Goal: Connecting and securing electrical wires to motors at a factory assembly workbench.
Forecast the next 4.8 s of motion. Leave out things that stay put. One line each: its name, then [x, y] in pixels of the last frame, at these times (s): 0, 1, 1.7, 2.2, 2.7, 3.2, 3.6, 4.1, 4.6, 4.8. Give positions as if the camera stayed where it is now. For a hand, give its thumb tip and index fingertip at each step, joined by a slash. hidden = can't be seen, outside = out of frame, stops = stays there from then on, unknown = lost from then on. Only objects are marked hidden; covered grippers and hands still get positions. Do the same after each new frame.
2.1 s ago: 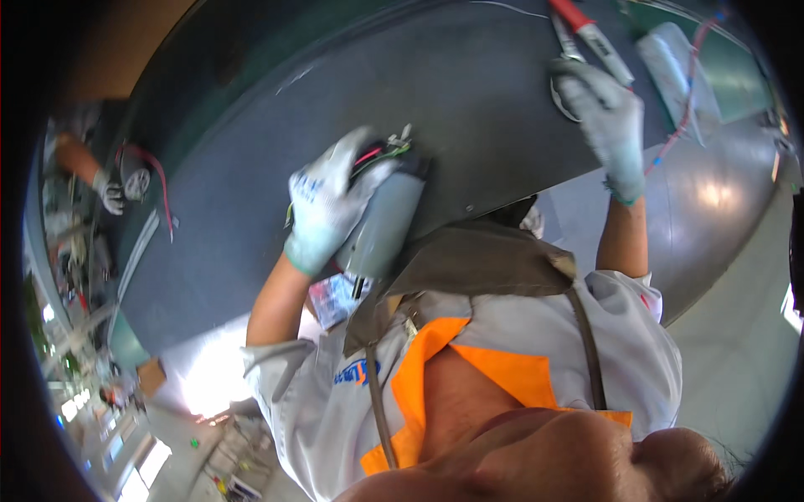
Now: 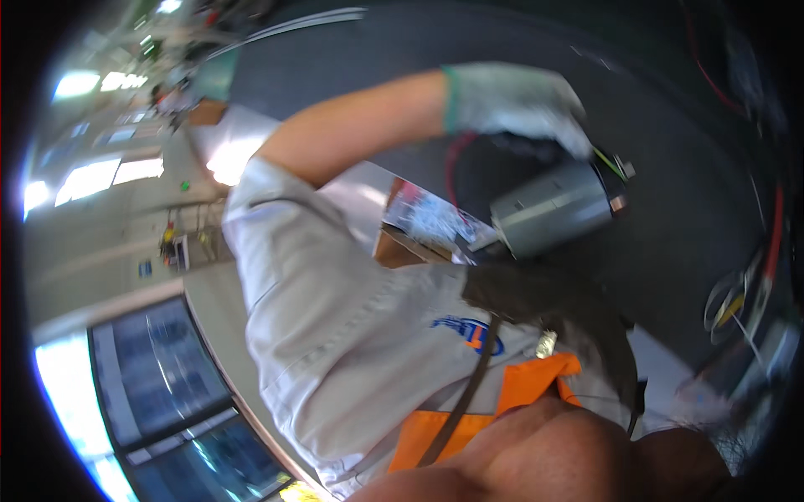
white zip tie: hidden [583, 215] [547, 204] [548, 213] [547, 211] [544, 206] [571, 173] [600, 153] [607, 164] [611, 180]
left hand: [590, 158]/[563, 156] [557, 153]/[534, 133] [587, 160]/[571, 159] [588, 154]/[588, 136] [570, 162]/[579, 149] [557, 171]/[544, 157] [582, 148]/[533, 160] [593, 148]/[587, 140] [610, 146]/[615, 136] [613, 160]/[615, 148]

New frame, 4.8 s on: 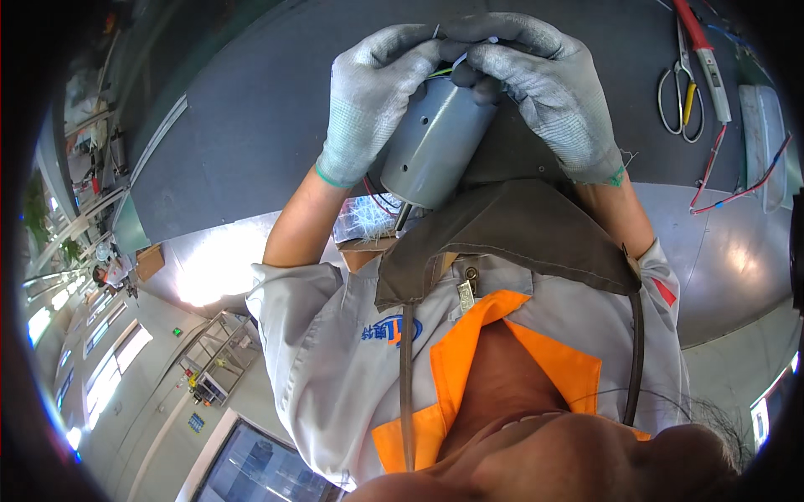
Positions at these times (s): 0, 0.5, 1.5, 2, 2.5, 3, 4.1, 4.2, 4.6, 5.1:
gray cylindrical motor with wires: [437, 136] [441, 142] [437, 135] [445, 137] [443, 138] [450, 141] [454, 143] [456, 144] [473, 142] [469, 140]
white zip tie: [450, 68] [462, 84] [445, 75] [453, 84] [448, 89] [467, 88] [481, 94] [484, 98] [500, 69] [501, 42]
left hand: [438, 49]/[437, 36] [431, 47]/[435, 41] [435, 55]/[435, 52] [430, 56]/[436, 48] [415, 53]/[430, 55] [449, 66]/[450, 55] [461, 71]/[461, 56] [467, 70]/[466, 54] [463, 85]/[461, 42] [467, 89]/[467, 75]
right hand: [485, 39]/[464, 15] [512, 57]/[493, 32] [495, 50]/[473, 28] [503, 47]/[483, 22] [514, 101]/[512, 76] [508, 49]/[494, 31] [498, 44]/[483, 8] [490, 54]/[471, 22] [531, 66]/[529, 51] [540, 21]/[537, 17]

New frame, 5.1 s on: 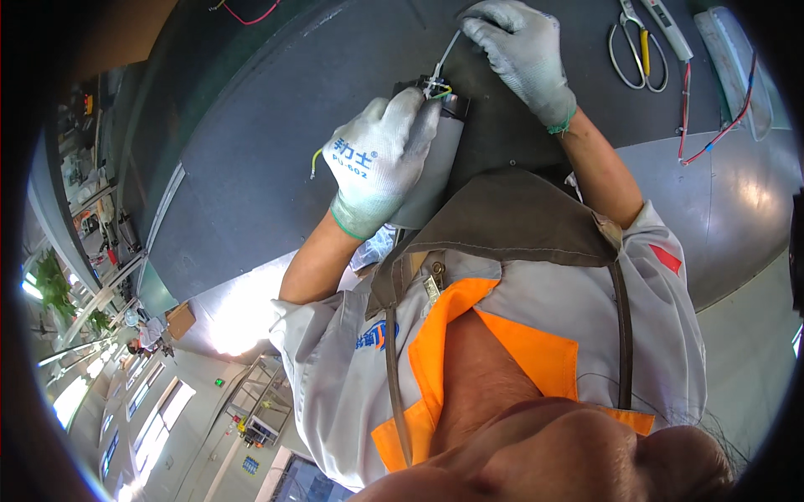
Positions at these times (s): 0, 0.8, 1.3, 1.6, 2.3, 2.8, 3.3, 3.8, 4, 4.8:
gray cylindrical motor with wires: [431, 161] [435, 162] [424, 168] [398, 183] [398, 183] outside hidden hidden hidden hidden
white zip tie: [443, 58] [428, 86] [464, 32] [408, 43] [289, 189] hidden hidden hidden hidden hidden
scissors with yellow grip: [634, 31] [634, 31] [589, 93] [606, 96] [577, 66] [633, 53] stops
blue test lead with clip: hidden hidden outside outside outside outside outside [511, 107] [524, 98] outside
left hand: [422, 113]/[417, 101] [424, 131]/[417, 109] [444, 81]/[446, 69] [385, 15]/[426, 23] [307, 183]/[325, 132] outside outside outside outside outside
right hand: [472, 27]/[470, 22] [376, 19]/[377, 34] [620, 141]/[620, 103] [605, 134]/[601, 78] [572, 95]/[585, 62] outside unknown

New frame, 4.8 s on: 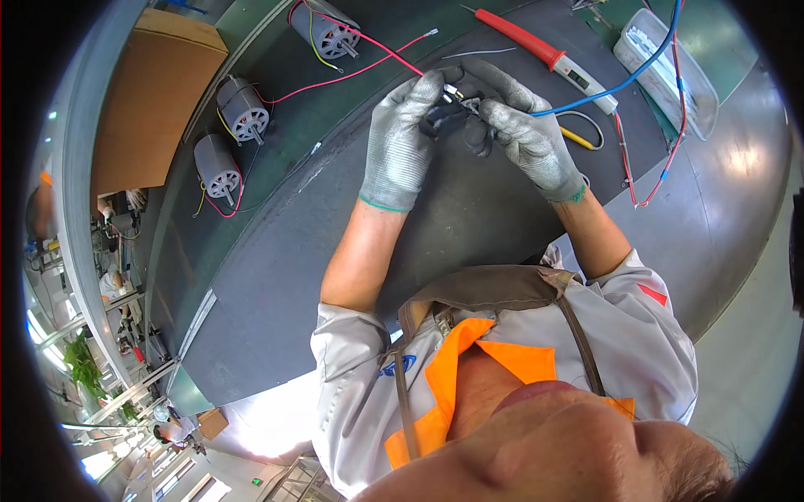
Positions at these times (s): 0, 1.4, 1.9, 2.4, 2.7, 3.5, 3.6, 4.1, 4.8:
gray cylindrical motor with wires: [242, 109] [242, 109] [242, 109] [242, 109] [237, 107] [320, 185] [332, 201] [348, 233] [354, 227]
gray cylindrical motor with wires: [216, 166] [216, 166] [216, 166] [208, 190] [210, 169] [242, 329] stops
red and white test probe: [554, 60] [442, 44] [562, 46] stops
blue test lead with clip: [480, 108] [431, 130] [436, 127] hidden hidden hidden hidden hidden hidden
left hand: [432, 76]/[456, 73] [378, 105]/[411, 98] [405, 90]/[430, 107] [217, 175]/[191, 182] [226, 169]/[193, 173] [269, 283]/[240, 274] [291, 260]/[273, 242] [313, 294]/[314, 275] [340, 309]/[331, 288]
right hand: [486, 105]/[468, 67] [465, 47]/[463, 38] [508, 144]/[492, 125] [326, 148]/[304, 116] [237, 159]/[216, 146] [330, 243]/[329, 226] [345, 256]/[345, 235] [383, 284]/[382, 224] [401, 263]/[393, 212]

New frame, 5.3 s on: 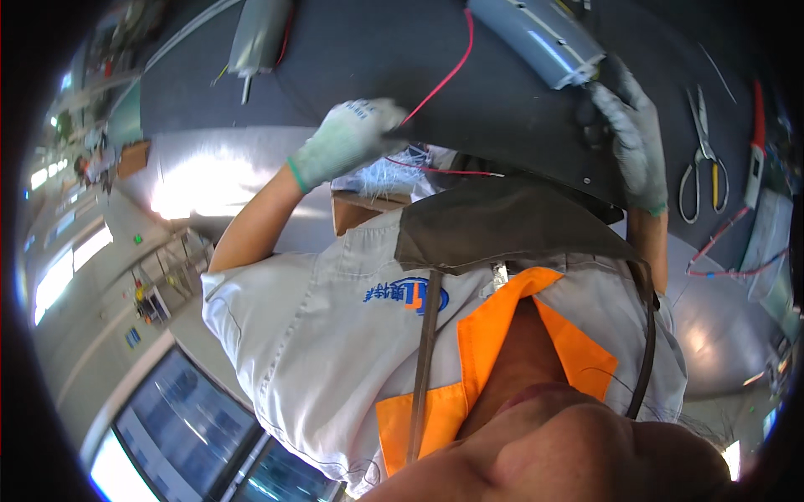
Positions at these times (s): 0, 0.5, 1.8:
gray cylindrical motor with wires: [538, 34] [505, 40] [462, 76]
left hand: [402, 144]/[401, 126] [426, 6]/outside [512, 24]/[506, 16]
right hand: [597, 85]/[596, 57] [552, 117]/[570, 84] [777, 238]/[774, 227]

